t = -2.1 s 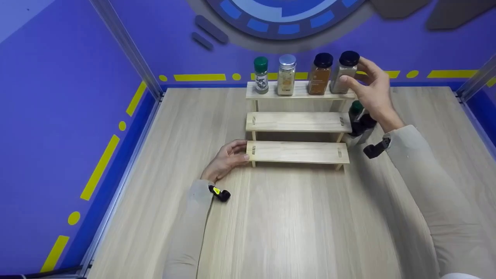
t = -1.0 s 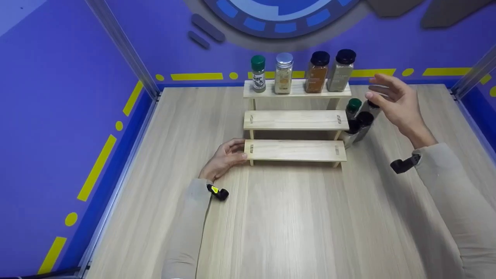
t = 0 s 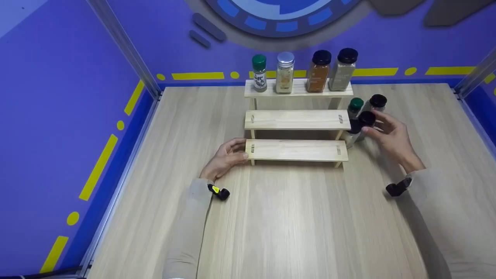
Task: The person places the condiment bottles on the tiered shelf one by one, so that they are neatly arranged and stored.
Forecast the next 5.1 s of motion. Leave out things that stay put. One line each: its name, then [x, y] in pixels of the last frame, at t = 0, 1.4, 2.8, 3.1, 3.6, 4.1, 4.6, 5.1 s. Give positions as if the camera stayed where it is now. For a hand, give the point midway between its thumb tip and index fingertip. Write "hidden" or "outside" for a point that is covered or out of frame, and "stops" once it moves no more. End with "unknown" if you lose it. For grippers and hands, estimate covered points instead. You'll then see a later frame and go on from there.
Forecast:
black-capped jar of dark green herbs: [364, 125] [366, 123] [376, 102] [368, 97] [348, 91] [322, 89] [301, 91] [285, 93]
right hand: [369, 123] [372, 123] [382, 97] [373, 93] [352, 88] [326, 86] [305, 89] [288, 91]

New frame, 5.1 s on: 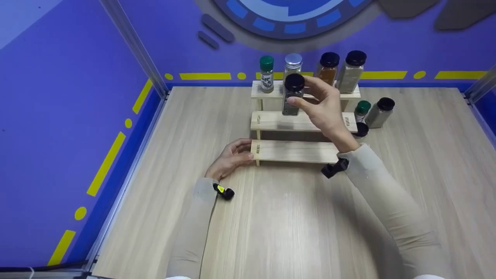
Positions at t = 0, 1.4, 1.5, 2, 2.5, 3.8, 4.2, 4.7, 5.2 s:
black-capped jar of dark green herbs: [292, 95] [270, 107] stops
right hand: [295, 92] [272, 104] [271, 105] [271, 105] [282, 104] [359, 122] [362, 132] [357, 139] [359, 139]

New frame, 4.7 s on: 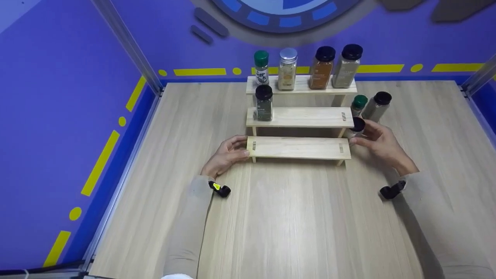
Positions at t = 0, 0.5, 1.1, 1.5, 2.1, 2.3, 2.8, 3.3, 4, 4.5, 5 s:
black-capped jar of white powder: [355, 130] [357, 131] [365, 129] [375, 121] [376, 105] [373, 102] [361, 98] [344, 94] [320, 94] [305, 96] [296, 99]
right hand: [353, 134] [356, 134] [368, 129] [377, 121] [379, 103] [376, 100] [366, 93] [348, 91] [324, 91] [309, 93] [299, 97]

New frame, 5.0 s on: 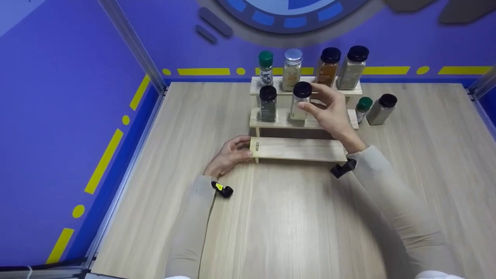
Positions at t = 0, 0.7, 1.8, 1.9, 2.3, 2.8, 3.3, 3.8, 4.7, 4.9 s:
right hand: [304, 98] [296, 100] [296, 102] [298, 102] [317, 97] [354, 96] [384, 96] [396, 99] [384, 108] [383, 108]

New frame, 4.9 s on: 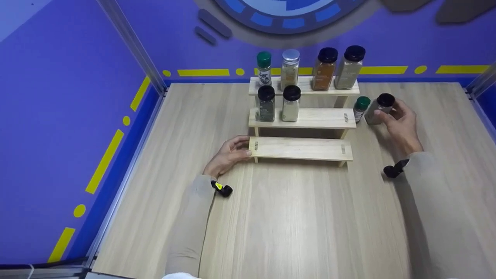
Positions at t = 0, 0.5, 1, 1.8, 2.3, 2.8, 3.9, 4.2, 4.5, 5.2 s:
black-capped jar of gray-brown spice: [380, 109] [381, 110] [387, 107] [389, 99] [378, 97] [362, 97] [328, 101] [324, 103] stops
right hand: [381, 108] [383, 107] [388, 105] [392, 97] [382, 94] [366, 93] [330, 99] [327, 100] [325, 101] [349, 91]

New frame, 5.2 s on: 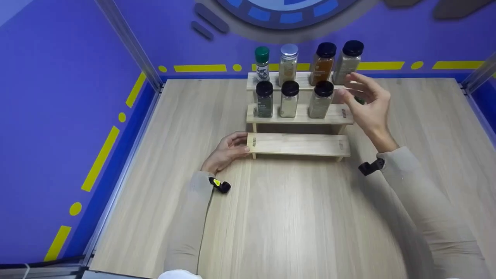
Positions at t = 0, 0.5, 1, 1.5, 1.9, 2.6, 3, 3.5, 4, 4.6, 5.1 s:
small green-capped bottle with pinkish label: [359, 102] [359, 102] [359, 102] [358, 104] [360, 102] [378, 96] [384, 92] [379, 91] [361, 95] [350, 97] [347, 98]
right hand: [347, 86] [368, 88] [366, 102] [358, 108] [359, 107] [374, 98] [380, 95] [376, 95] [360, 98] [347, 101] [345, 102]

